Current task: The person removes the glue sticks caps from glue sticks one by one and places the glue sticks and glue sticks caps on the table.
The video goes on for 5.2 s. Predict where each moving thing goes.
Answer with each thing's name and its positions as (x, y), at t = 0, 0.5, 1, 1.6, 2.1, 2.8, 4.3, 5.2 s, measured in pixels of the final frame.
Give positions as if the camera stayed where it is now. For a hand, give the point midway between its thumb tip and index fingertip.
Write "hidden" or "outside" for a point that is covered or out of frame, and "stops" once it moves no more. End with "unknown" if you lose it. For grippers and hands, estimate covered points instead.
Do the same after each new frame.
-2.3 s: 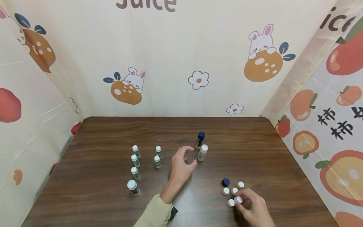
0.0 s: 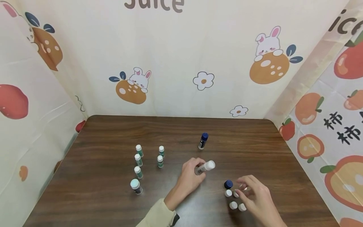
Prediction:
white glue stick: (204, 168) (205, 176) (201, 181) (197, 184) (194, 184) (186, 179) (159, 170) (159, 170)
clear plastic cap: (210, 165) (213, 174) (211, 179) (208, 182) (212, 179) (214, 179) (234, 186) (247, 195)
left hand: (206, 171) (207, 179) (203, 184) (200, 187) (196, 187) (188, 182) (161, 171) (160, 167)
right hand: (237, 189) (223, 181) (208, 182) (206, 186) (208, 182) (211, 183) (232, 189) (246, 197)

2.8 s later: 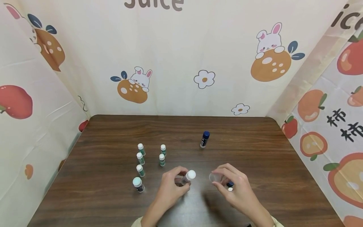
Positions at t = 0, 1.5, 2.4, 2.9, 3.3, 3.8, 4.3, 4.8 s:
white glue stick: (188, 177) (161, 169) stops
clear plastic cap: (216, 177) (235, 184) (249, 193) (254, 197) (256, 200) (255, 202) stops
left hand: (189, 180) (163, 169) (161, 166) (175, 157) (188, 154) (198, 151) (202, 145) (204, 141)
right hand: (213, 181) (233, 187) (247, 195) (252, 198) (255, 201) (254, 203) stops

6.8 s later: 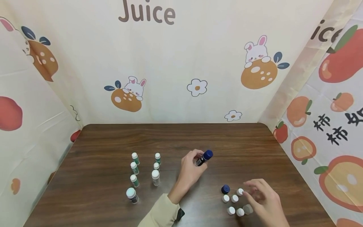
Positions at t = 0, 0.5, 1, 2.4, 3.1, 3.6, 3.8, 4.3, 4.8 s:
dark blue glue stick: (202, 160) (202, 170) (202, 180) (193, 193) (190, 192) (187, 192) (184, 191) (173, 192) (163, 191)
dark blue cap: (208, 154) (208, 166) (211, 177) (203, 190) (205, 184) (212, 179) (214, 178) (221, 177) (227, 176)
left hand: (206, 161) (205, 171) (206, 182) (199, 195) (195, 195) (191, 194) (188, 195) (177, 195) (166, 194)
right hand: (245, 192) (235, 184) (225, 181) (201, 195) (204, 189) (210, 184) (212, 183) (220, 181) (227, 179)

